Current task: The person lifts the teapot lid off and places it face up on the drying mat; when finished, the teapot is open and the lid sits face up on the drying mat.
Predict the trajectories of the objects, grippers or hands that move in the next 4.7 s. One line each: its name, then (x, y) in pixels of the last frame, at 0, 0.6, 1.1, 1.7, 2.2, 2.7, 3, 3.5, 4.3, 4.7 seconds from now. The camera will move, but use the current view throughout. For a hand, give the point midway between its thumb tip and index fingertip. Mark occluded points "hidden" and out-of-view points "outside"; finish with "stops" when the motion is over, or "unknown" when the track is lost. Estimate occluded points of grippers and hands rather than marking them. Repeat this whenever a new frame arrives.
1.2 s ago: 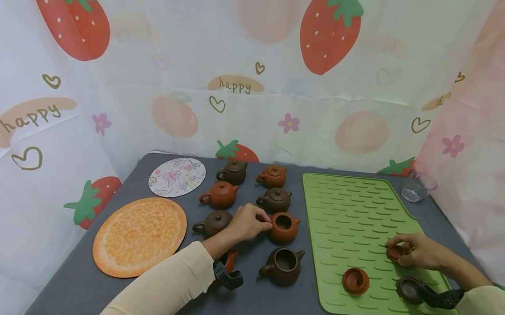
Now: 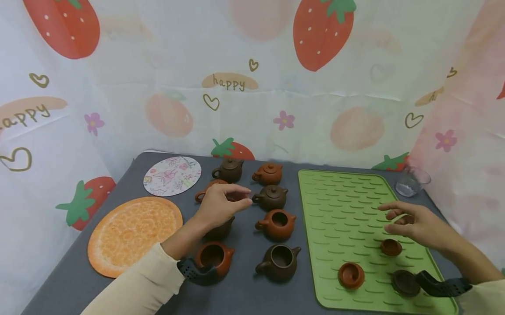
left hand: (249, 194) (224, 190) (206, 198) (199, 211) (201, 216) stops
right hand: (369, 211) (349, 203) (339, 202) (328, 200) (301, 196) (263, 196) (247, 196) (225, 201) (210, 208) (211, 211)

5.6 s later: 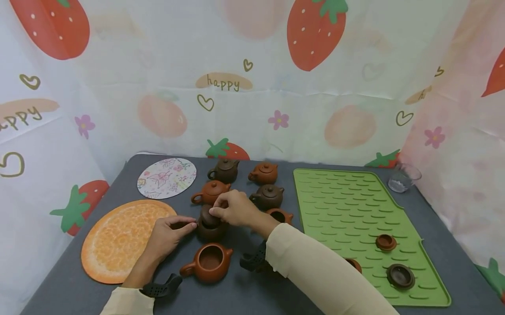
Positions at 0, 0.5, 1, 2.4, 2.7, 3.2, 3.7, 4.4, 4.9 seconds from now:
dark brown clay teapot lid: (209, 215) (210, 211) (215, 203) (265, 195) (283, 193) (309, 201) (329, 208) (341, 215) (344, 223)
right hand: (212, 208) (211, 199) (210, 199) (258, 192) (275, 191) (300, 197) (318, 205) (329, 209) (331, 218)

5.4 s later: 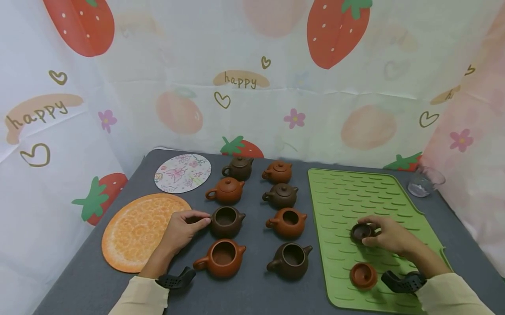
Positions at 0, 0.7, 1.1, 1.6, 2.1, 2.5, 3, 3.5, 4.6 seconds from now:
left hand: (211, 214) (211, 209) (216, 195) (234, 180) (257, 178) (267, 183) (269, 189) stops
right hand: (349, 226) (351, 224) (356, 208) (344, 185) (319, 177) (303, 178) (286, 183) (279, 185) (280, 186)

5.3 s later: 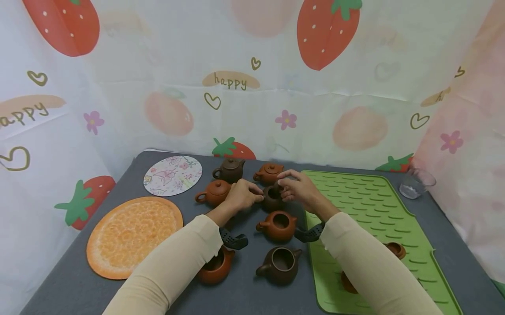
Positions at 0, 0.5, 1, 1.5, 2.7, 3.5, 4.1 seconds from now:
small dark brown clay teapot lid: (279, 186) (283, 185) (289, 183) (306, 184) (345, 195) (361, 209) (372, 218)
right hand: (273, 179) (277, 182) (283, 182) (298, 182) (334, 191) (349, 204) (359, 213)

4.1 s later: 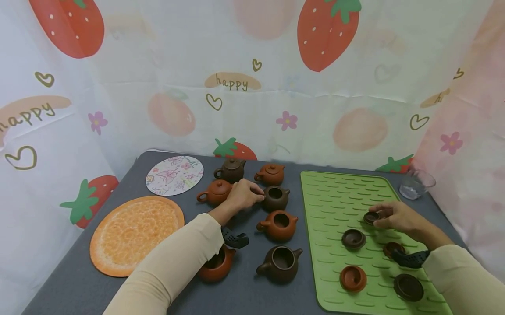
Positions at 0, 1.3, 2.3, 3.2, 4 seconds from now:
left hand: (261, 193) (259, 191) (229, 174) (206, 185) (205, 189)
right hand: (359, 213) (368, 214) (357, 188) (325, 176) (271, 164)

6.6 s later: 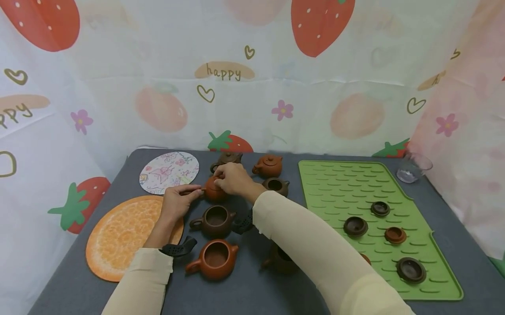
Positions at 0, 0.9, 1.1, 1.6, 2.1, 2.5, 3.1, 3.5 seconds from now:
orange-red clay teapot lid: (213, 184) (213, 179) (215, 178) (218, 174) (221, 171) (230, 168) (246, 167) (264, 166)
right hand: (213, 178) (218, 176) (216, 169) (214, 169) (217, 169) (226, 167) (243, 167) (259, 166)

